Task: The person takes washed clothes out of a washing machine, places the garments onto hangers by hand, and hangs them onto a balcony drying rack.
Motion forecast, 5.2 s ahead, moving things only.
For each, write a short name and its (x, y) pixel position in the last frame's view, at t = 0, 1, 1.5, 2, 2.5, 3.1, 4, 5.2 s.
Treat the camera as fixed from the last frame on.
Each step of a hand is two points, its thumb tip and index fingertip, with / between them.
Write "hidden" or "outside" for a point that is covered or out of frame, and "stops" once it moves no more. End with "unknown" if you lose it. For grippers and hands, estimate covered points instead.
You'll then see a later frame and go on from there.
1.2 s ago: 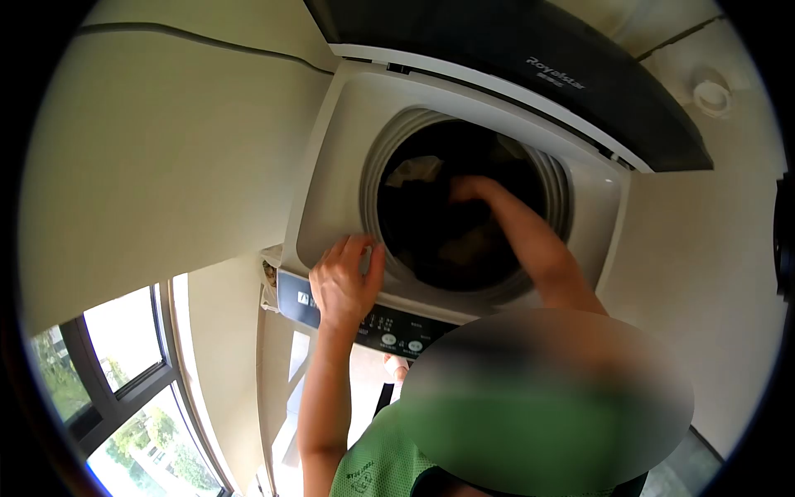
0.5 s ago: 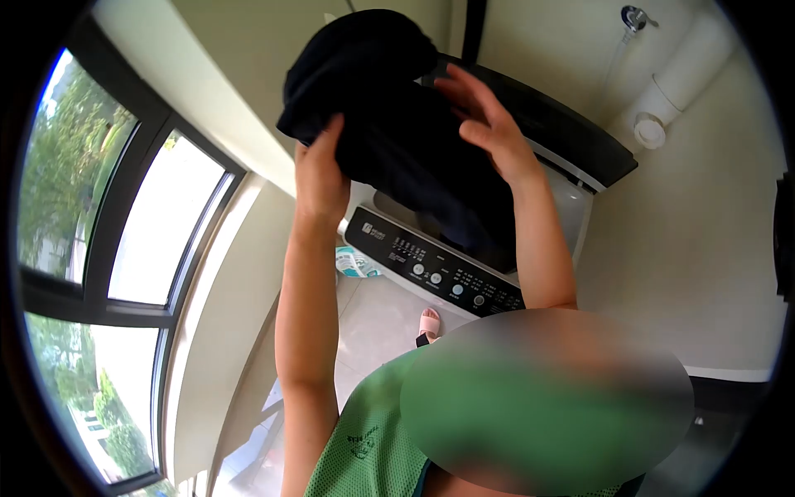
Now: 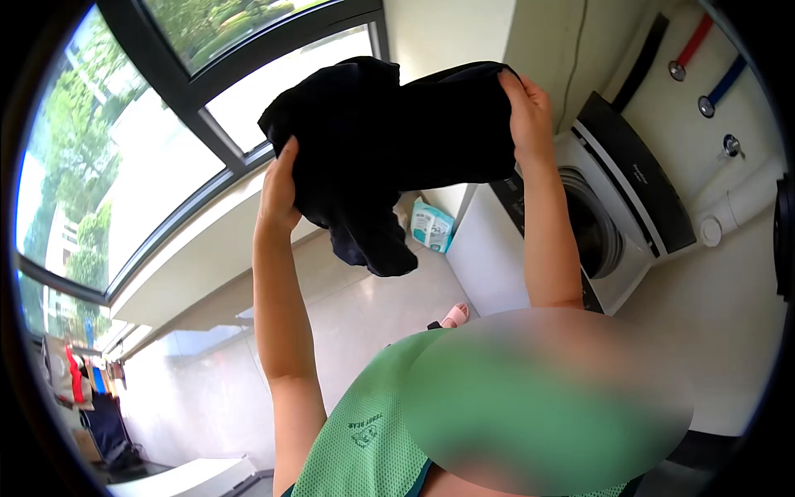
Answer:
black garment: (373, 143) (165, 372) (138, 385) (123, 414) (115, 419) (116, 429) (103, 434) (97, 440)
left hand: (292, 135)/(314, 141) (120, 376)/(132, 359) (125, 407)/(127, 401) (102, 417)/(106, 413) (112, 425)/(114, 432) (109, 447)/(111, 447) (107, 456)/(108, 457) unknown
right hand: (504, 71)/(486, 75) (139, 346)/(146, 356) (120, 377)/(126, 370) (123, 401)/(124, 398) (100, 425)/(101, 426) (102, 399)/(103, 404) (90, 420)/(91, 421) (84, 424)/(85, 426)

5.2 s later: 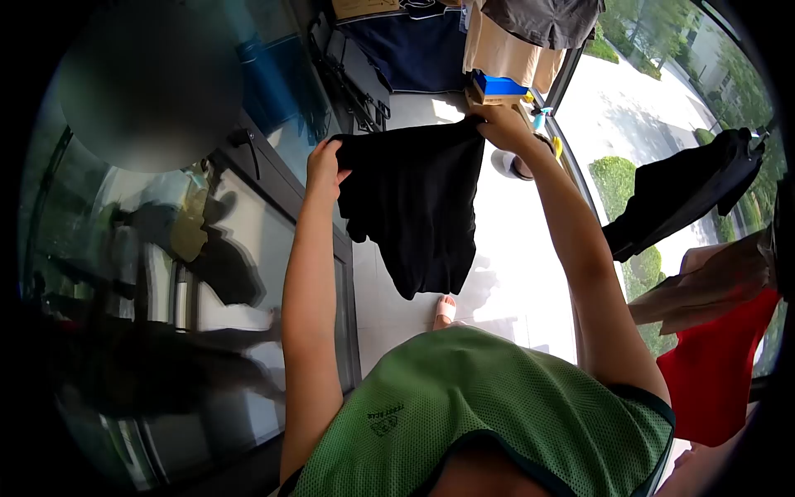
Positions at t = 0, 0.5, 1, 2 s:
black garment: (414, 199) (399, 71) (398, 47) (400, 1)
left hand: (336, 140)/(341, 136) (314, 46)/(315, 40) (361, 39)/(363, 37) outside
right hand: (480, 125)/(469, 116) (442, 26)/(445, 24) (437, 22)/(437, 25) outside

